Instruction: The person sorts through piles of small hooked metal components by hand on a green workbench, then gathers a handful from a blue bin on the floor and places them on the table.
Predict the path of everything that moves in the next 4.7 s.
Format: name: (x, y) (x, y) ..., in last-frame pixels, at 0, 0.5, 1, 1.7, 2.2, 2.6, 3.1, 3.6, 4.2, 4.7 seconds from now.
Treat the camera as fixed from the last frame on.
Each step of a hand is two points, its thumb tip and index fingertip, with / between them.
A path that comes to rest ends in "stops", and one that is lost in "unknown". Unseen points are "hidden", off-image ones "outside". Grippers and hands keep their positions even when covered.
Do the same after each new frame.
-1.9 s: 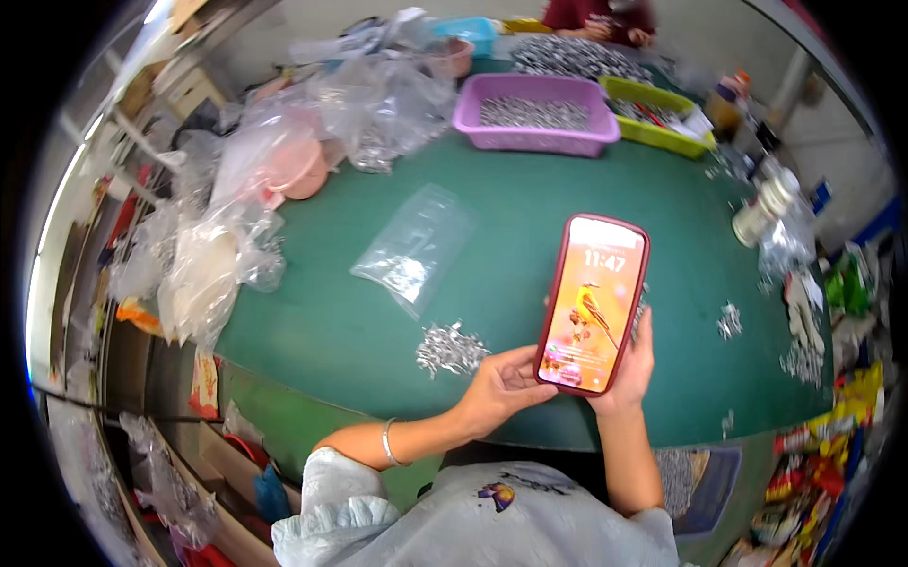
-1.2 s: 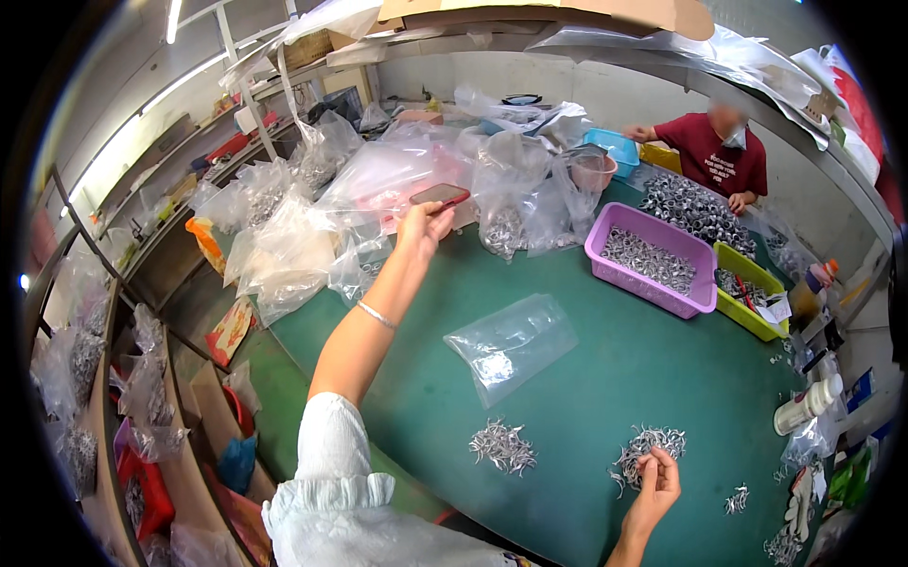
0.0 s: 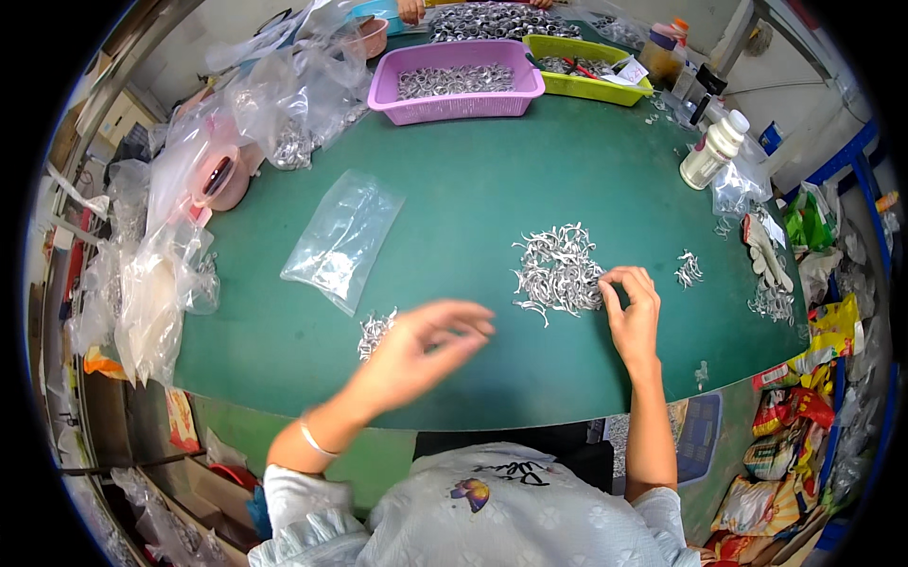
small curved metal hook: hidden hidden (607, 289) (571, 364) (578, 388) (579, 395) (502, 356) (434, 342) stops
small curved metal hook: hidden hidden hidden (610, 297) (610, 297) (610, 297) (610, 297) (588, 335) (572, 406) (576, 416)
left hand: (477, 344)/(484, 316) (536, 344)/(539, 310) (544, 347)/(545, 318) (554, 365)/(557, 351) (555, 392)/(568, 377) (559, 397)/(570, 384) (479, 358)/(483, 349) (505, 376)/(507, 344) (556, 407)/(563, 395) (558, 417)/(567, 400)
right hand: (599, 290)/(604, 278) (608, 290)/(610, 283) (620, 289)/(618, 280) (582, 374)/(579, 360) (596, 384)/(591, 378) (593, 395)/(597, 385) (625, 326)/(626, 308) (605, 343)/(606, 341) (587, 402)/(587, 394) (590, 416)/(597, 410)

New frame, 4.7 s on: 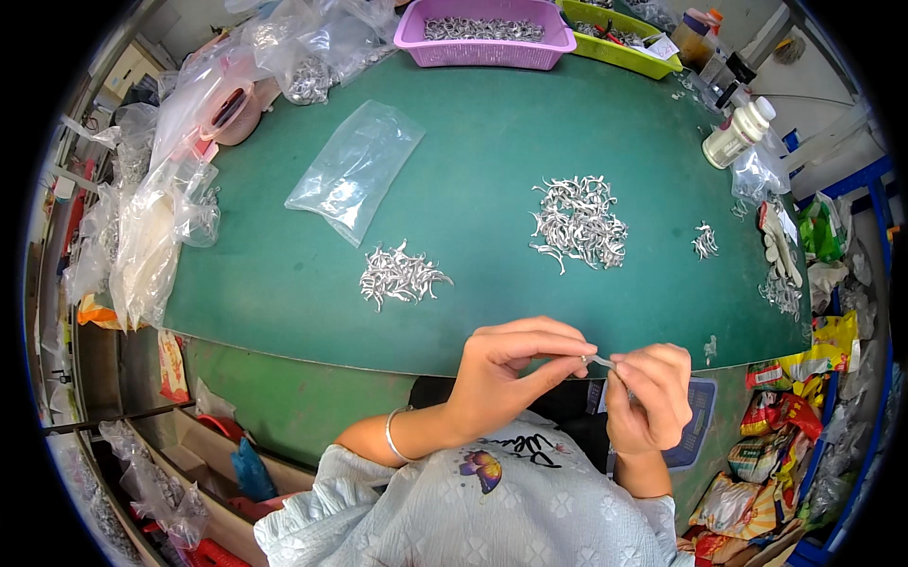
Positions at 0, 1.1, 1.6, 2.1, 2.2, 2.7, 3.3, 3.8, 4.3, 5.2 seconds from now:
small curved metal hook: (600, 360) (614, 369) (631, 374) (649, 398) (650, 400) (653, 406) (649, 386) (693, 251) hidden hidden
small curved metal hook: hidden hidden hidden hidden hidden hidden hidden hidden (624, 222) (596, 336)
left hand: (576, 364)/(589, 345) (583, 373)/(600, 355) (609, 382)/(623, 361) (634, 399)/(658, 384) (635, 403)/(659, 388) (639, 408)/(661, 395) (637, 391)/(654, 374) (570, 328)/(577, 292) (565, 327)/(571, 294) (572, 343)/(581, 330)
right hand: (608, 368)/(620, 359) (616, 381)/(628, 382) (623, 386)/(638, 391) (629, 410)/(639, 429) (630, 412)/(637, 432) (630, 418)/(637, 436) (623, 402)/(634, 415) (691, 259)/(699, 258) (630, 228)/(631, 220) (608, 345)/(607, 329)

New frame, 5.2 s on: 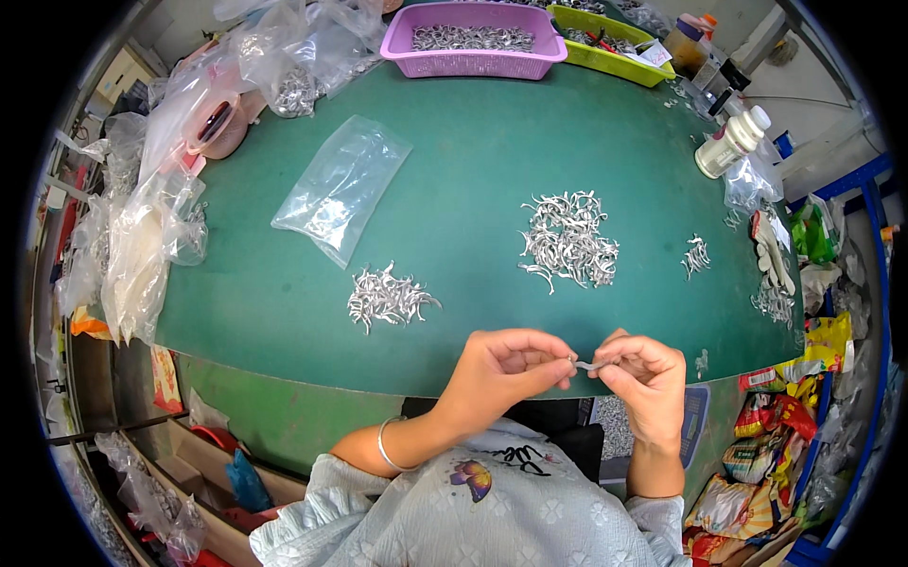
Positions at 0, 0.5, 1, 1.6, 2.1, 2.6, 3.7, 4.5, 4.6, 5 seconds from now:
small curved metal hook: (585, 366) (591, 387) (595, 391) (592, 388) (429, 301) (437, 312) stops
small curved metal hook: hidden hidden hidden hidden hidden (624, 284) (602, 378) (629, 375) stops
left hand: (561, 368)/(570, 355) (565, 383)/(577, 378) (569, 404)/(582, 383) (565, 393)/(572, 376) (422, 309)/(421, 295) (522, 334)/(527, 308) (575, 379)/(584, 371) (586, 383)/(597, 344) (587, 384)/(602, 354) (590, 381)/(600, 371)
right hand: (597, 369)/(596, 355) (606, 388)/(602, 382) (607, 409)/(612, 400) (598, 413)/(601, 404) (612, 260)/(611, 252) (636, 280)/(637, 272) (605, 381)/(603, 371) (625, 386)/(619, 374) (630, 379)/(614, 370) (621, 383)/(612, 375)

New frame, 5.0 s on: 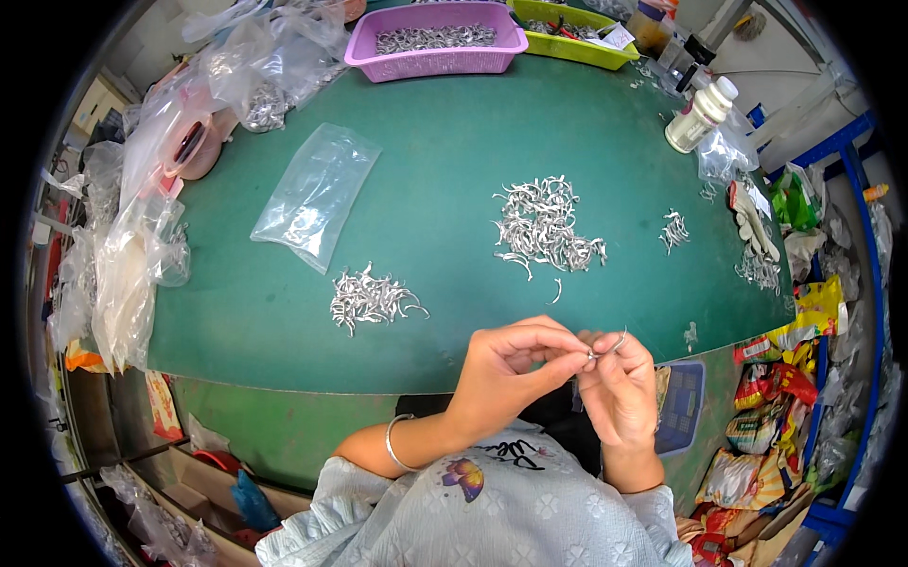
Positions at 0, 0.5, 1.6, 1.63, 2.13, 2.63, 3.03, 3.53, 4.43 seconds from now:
small curved metal hook: (606, 350) (566, 357) (352, 274) (349, 273) hidden hidden hidden hidden hidden
left hand: (573, 361)/(582, 350) (553, 361)/(557, 350) (358, 273)/(351, 272) (355, 273)/(348, 272) (345, 264)/(341, 247) (669, 338)/(683, 313) (696, 371)/(724, 321) (697, 353)/(716, 304) (699, 349)/(710, 299)
right hand: (605, 360)/(595, 352) (565, 365)/(566, 350) (567, 369)/(568, 363) (563, 368)/(565, 362) (629, 390)/(636, 386) (568, 416)/(567, 415) (578, 419)/(580, 420) (599, 414)/(602, 418) (625, 408)/(625, 406)

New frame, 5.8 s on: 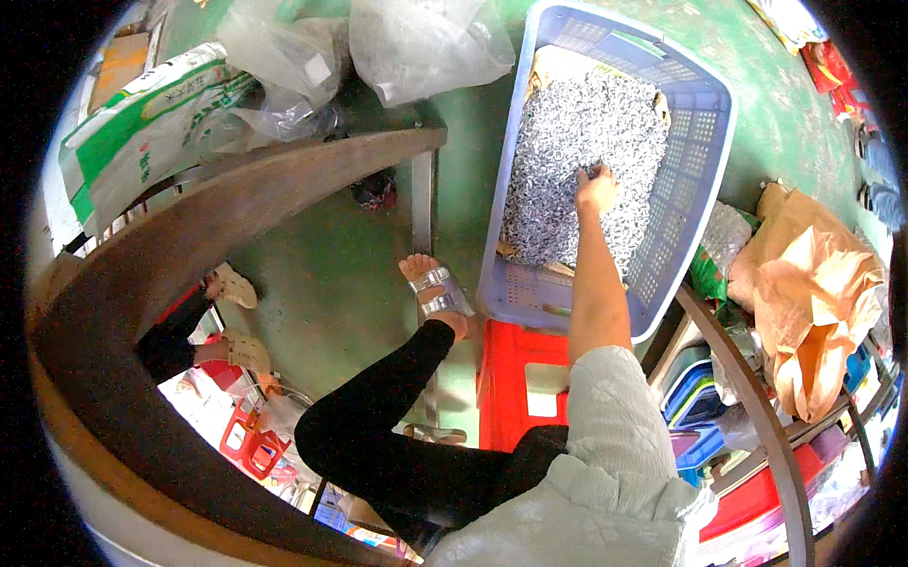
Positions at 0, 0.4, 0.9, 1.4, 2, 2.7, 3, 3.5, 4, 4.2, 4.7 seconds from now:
small silver metal component: hidden (593, 162) (592, 177) outside outside outside (204, 539) (115, 435) (104, 412) (109, 407) (100, 418)
left hand: outside/(283, 553) outside/(285, 543) outside/(321, 565) outside outside outside outside (425, 563)/(417, 566) (444, 555)/(435, 557) (435, 560)/(425, 564) (423, 566)/outside
right hand: (580, 173)/(595, 170) (584, 165)/(592, 166) (597, 186)/(597, 166) outside outside outside (206, 543)/(207, 536) (116, 437)/(115, 431) (103, 413)/(100, 408) (108, 411)/(104, 403) (100, 420)/(97, 414)

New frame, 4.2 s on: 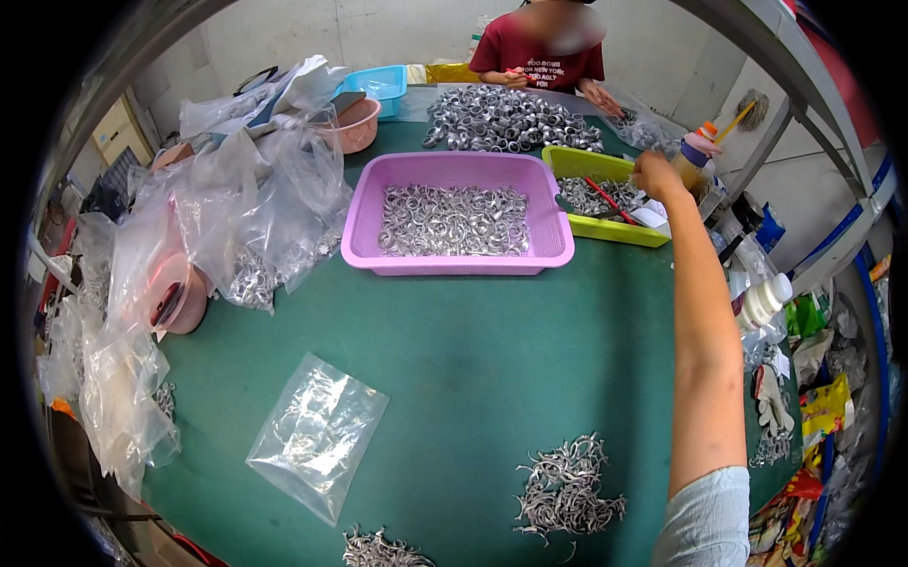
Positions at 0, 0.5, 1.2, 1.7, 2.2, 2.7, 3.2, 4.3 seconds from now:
small silver metal component: (631, 174) (633, 147) (637, 128) (675, 311) outside hidden hidden hidden
white work gloves with red cuffs: (772, 401) (772, 401) (772, 401) (772, 401) (772, 401) (772, 401) (772, 401) (835, 392)
left hand: outside outside outside outside outside/(348, 563) outside (543, 524)/(562, 492) (532, 546)/(546, 510)
right hand: (637, 176)/(638, 172) (636, 148)/(639, 149) (637, 131)/(639, 127) (694, 314)/(695, 311) outside (672, 546)/(675, 541) (760, 407)/(777, 396) (854, 379)/(851, 378)

